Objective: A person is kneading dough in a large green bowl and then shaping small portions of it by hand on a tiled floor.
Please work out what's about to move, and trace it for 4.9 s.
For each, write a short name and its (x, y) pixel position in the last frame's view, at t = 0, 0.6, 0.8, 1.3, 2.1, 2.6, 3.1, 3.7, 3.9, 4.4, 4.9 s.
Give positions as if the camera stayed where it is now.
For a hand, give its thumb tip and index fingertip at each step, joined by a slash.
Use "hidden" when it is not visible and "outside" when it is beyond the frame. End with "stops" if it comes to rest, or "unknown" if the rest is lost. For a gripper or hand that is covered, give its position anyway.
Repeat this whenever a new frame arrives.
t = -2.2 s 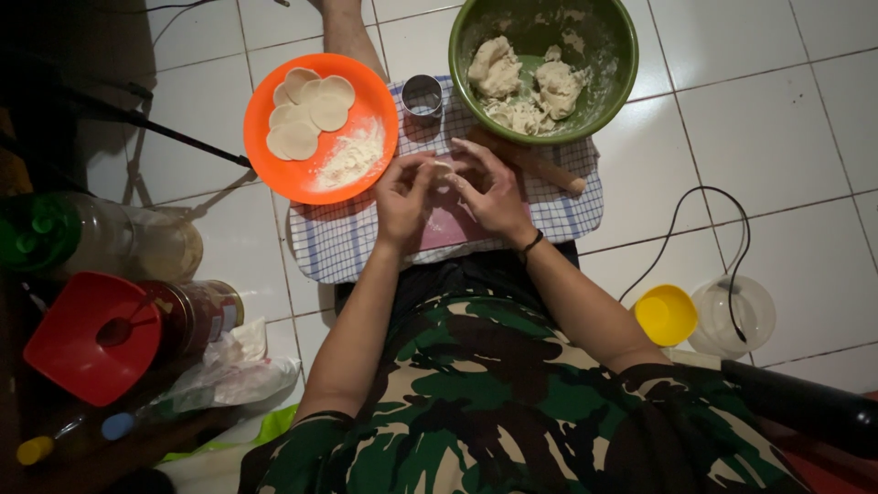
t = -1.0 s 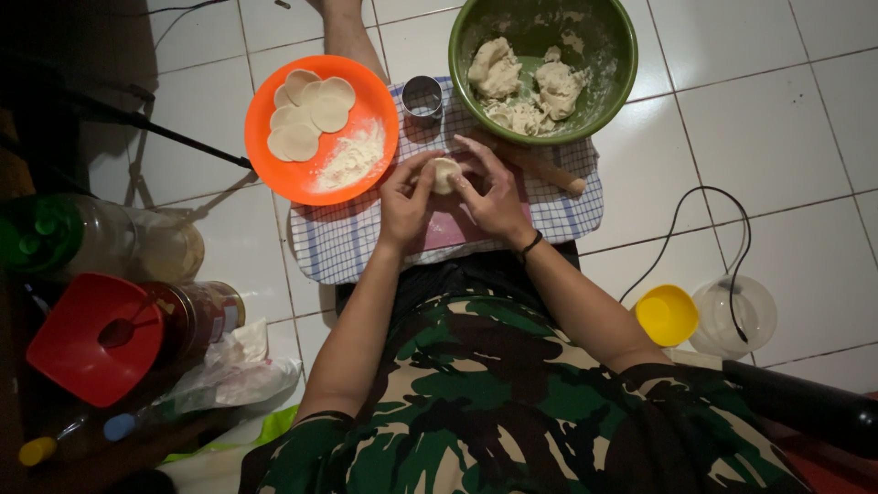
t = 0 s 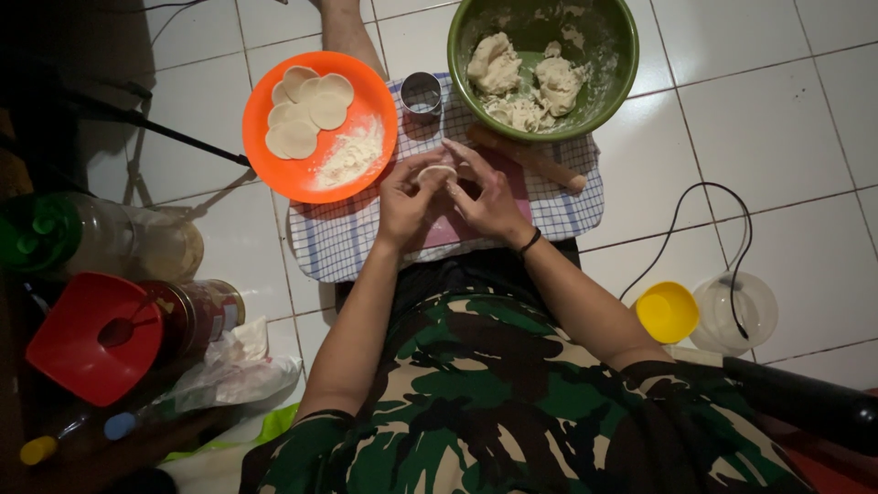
small round dough wrapper: (436, 174) (434, 167) (427, 167) (421, 164) (420, 164) (422, 163) stops
left hand: (451, 175)/(441, 156) (443, 167)/(435, 149) (436, 166)/(431, 144) (427, 161)/(416, 141) (424, 162)/(417, 143) (425, 162)/(418, 143) (426, 163)/(419, 143) (433, 165)/(428, 146) stops
right hand: (443, 186)/(441, 141) (444, 180)/(447, 133) (435, 183)/(441, 139) (450, 176)/(449, 179) (455, 174)/(455, 192) (456, 174)/(459, 192) (524, 93)/(523, 107) (557, 82)/(554, 75) (555, 81)/(561, 75) (555, 75)/(561, 66) (569, 70)/(561, 67)

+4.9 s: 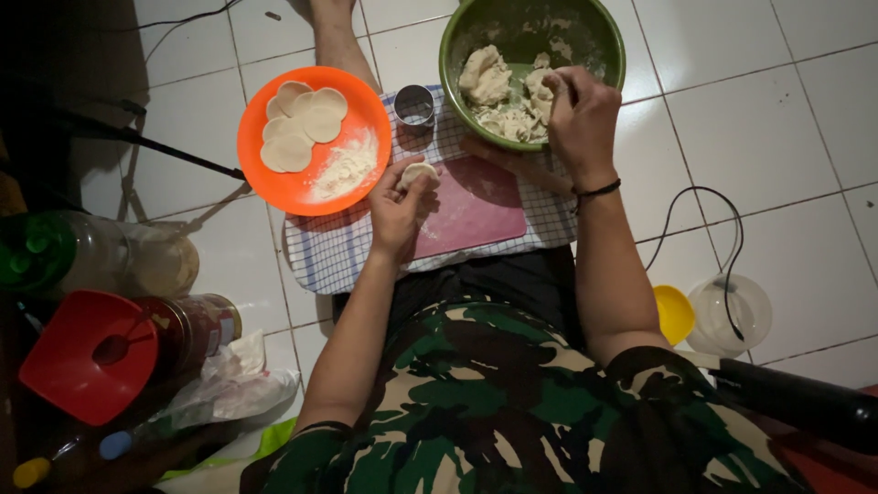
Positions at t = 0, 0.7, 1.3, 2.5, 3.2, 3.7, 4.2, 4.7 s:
small round dough wrapper: (418, 174) (419, 176) (416, 176) (437, 197) (436, 203) (438, 209) (440, 206) (433, 200)
left hand: (425, 178)/(421, 158) (426, 180)/(421, 161) (424, 176)/(414, 156) (435, 197)/(434, 178) (428, 194)/(440, 184) (431, 199)/(440, 180) (439, 202)/(445, 181) (437, 195)/(440, 192)
right hand: (555, 82)/(548, 79) (550, 85)/(537, 79) (451, 188)/(452, 180) (435, 212)/(436, 209) (433, 218)/(434, 210) (442, 207)/(434, 208) (442, 204)/(438, 209) (433, 214)/(436, 207)

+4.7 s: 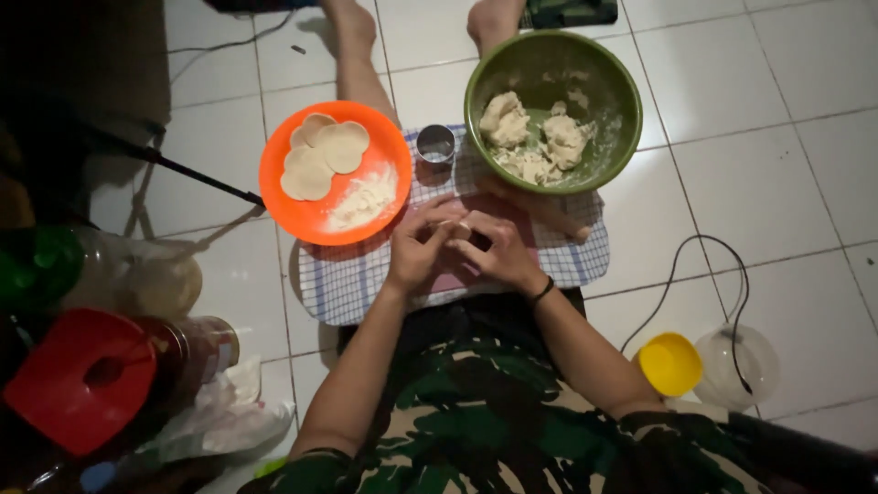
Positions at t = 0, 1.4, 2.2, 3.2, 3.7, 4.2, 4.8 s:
small round dough wrapper: (454, 228) (452, 232) (452, 233) (457, 240) (452, 229) (455, 220) (443, 210)
left hand: (458, 224)/(461, 220) (464, 231)/(456, 217) (466, 230)/(458, 219) (476, 248)/(465, 230) (465, 227)/(455, 212) (469, 228)/(459, 205) (455, 214)/(446, 205)
right hand: (453, 241)/(456, 234) (461, 241)/(463, 236) (456, 247)/(462, 243) (460, 243)/(469, 254) (458, 242)/(465, 244) (461, 232)/(459, 226) (453, 227)/(453, 216)

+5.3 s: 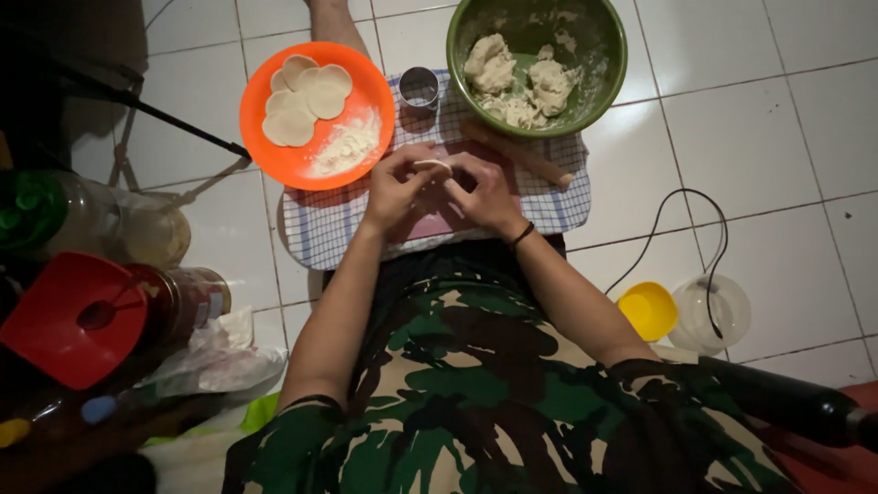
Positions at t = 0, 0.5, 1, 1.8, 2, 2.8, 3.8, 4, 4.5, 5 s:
left hand: (444, 174)/(438, 163) (452, 181)/(447, 162) (441, 165)/(442, 160) (441, 165)/(438, 161) (446, 165)/(440, 162) (446, 171)/(428, 140) (451, 176)/(439, 156) (455, 180)/(443, 154) (434, 165)/(425, 151) (441, 172)/(428, 159)

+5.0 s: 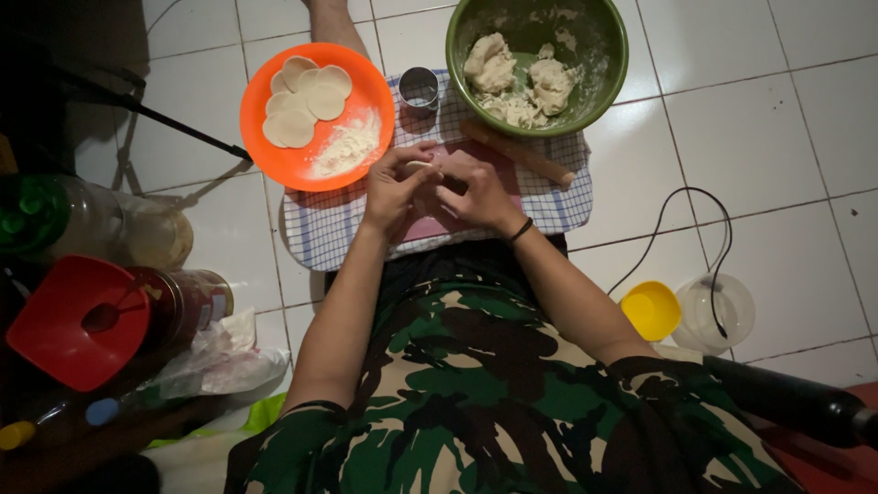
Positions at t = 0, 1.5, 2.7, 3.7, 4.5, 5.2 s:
small round dough wrapper: (420, 169) (429, 174) (428, 172) (436, 161) stops
left hand: (441, 168)/(429, 156) (439, 170)/(437, 155) (443, 171)/(438, 150) (428, 149)/(425, 137) (448, 163)/(420, 126) (441, 159)/(430, 145)
right hand: (433, 190)/(434, 179) (434, 192)/(434, 189) (439, 189)/(442, 184) (454, 160)/(444, 159) (448, 161)/(445, 133) (437, 177)/(440, 139)

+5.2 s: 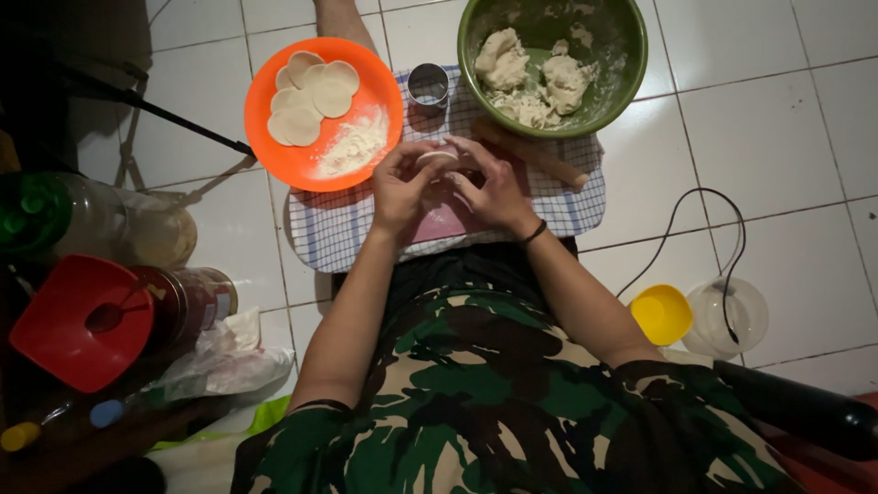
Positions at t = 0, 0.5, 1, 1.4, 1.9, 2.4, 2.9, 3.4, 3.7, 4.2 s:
small round dough wrapper: (436, 161) (433, 165) (430, 162) (432, 169) (426, 179) (439, 168) (436, 167) (444, 155) stops
left hand: (447, 161)/(435, 147) (452, 169)/(441, 143) (445, 162)/(439, 138) (446, 169)/(443, 149) (436, 167)/(435, 153) (447, 180)/(435, 146) (448, 171)/(442, 152) (446, 159)/(448, 137) stops
right hand: (442, 178)/(445, 140) (445, 182)/(442, 139) (441, 181)/(440, 131) (439, 192)/(438, 141) (439, 198)/(436, 150) (445, 184)/(446, 154) (438, 179)/(442, 154) (449, 169)/(455, 152) (454, 158)/(460, 148) (456, 161)/(456, 155)

